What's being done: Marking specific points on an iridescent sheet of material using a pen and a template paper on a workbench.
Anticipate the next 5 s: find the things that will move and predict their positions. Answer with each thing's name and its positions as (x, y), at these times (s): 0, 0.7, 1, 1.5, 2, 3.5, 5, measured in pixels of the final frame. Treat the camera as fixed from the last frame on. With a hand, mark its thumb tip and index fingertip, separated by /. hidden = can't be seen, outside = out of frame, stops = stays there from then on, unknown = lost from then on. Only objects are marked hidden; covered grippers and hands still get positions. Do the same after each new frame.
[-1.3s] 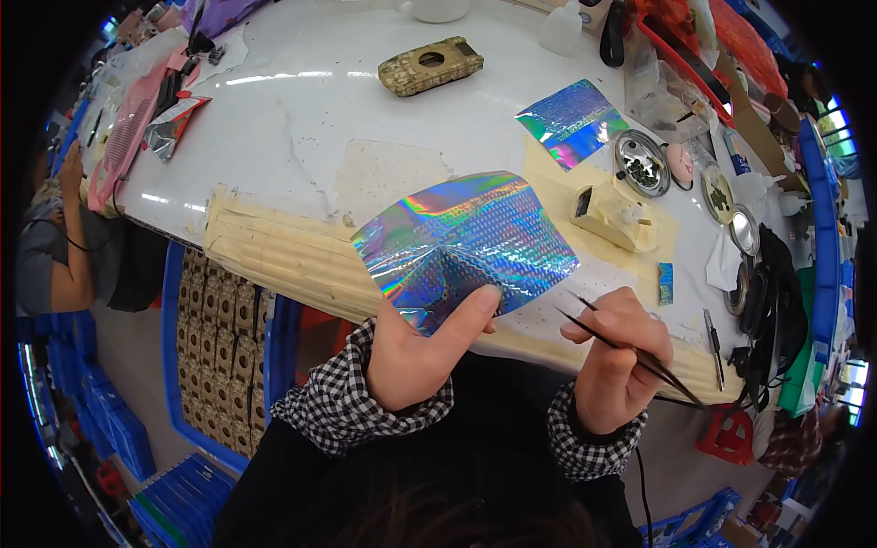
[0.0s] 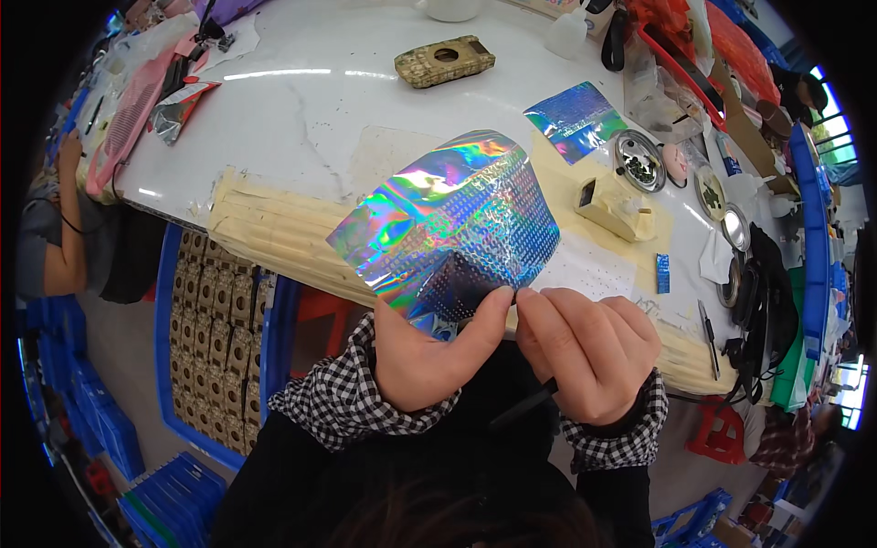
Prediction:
large iridescent sticker sheet: (449, 230) (467, 243) (499, 236) (509, 235) (510, 257) (510, 221) (446, 203)
black tweezers: (537, 399) (568, 388) (573, 393) (557, 399) (640, 384) (580, 359) (631, 348)
left hand: (506, 299)/(497, 266) (516, 327)/(514, 275) (511, 321)/(506, 298) (503, 313)/(497, 299) (492, 286)/(490, 279) (492, 278)/(492, 273) (385, 216)/(397, 216)
right hand: (544, 318)/(545, 291) (547, 305)/(558, 290) (542, 311)/(556, 297) (532, 315)/(547, 300) (680, 484)/(635, 319) (531, 352)/(548, 311) (614, 346)/(617, 328)

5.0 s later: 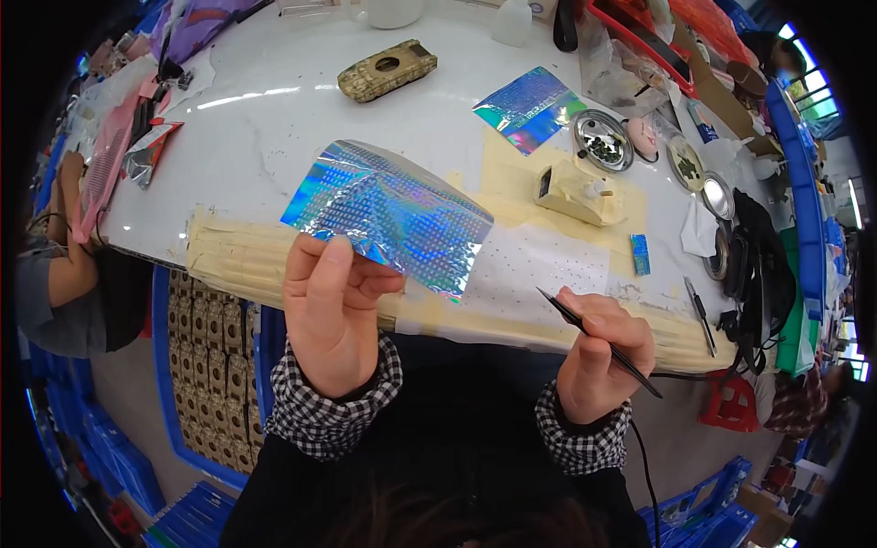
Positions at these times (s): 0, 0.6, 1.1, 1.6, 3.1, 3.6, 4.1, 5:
large iridescent sticker sheet: (391, 216) (355, 218) (378, 211) stops
black tweezers: (600, 342) (602, 353) (593, 366) (566, 395) (571, 405) (583, 410) (589, 416) (591, 403)
left hand: (328, 241)/(340, 238) (296, 231)/(304, 244) (434, 334)/(436, 315) (554, 384)/(564, 386) (589, 374)/(597, 376) (596, 372)/(599, 393) (597, 362)/(599, 396) (590, 363)/(606, 395)
right hand: (581, 343)/(583, 323) (567, 357)/(585, 335) (555, 365)/(579, 349) (543, 405)/(562, 399) (568, 402)/(554, 410) (586, 394)/(565, 424) (595, 391)/(571, 432) (599, 393)/(573, 426)

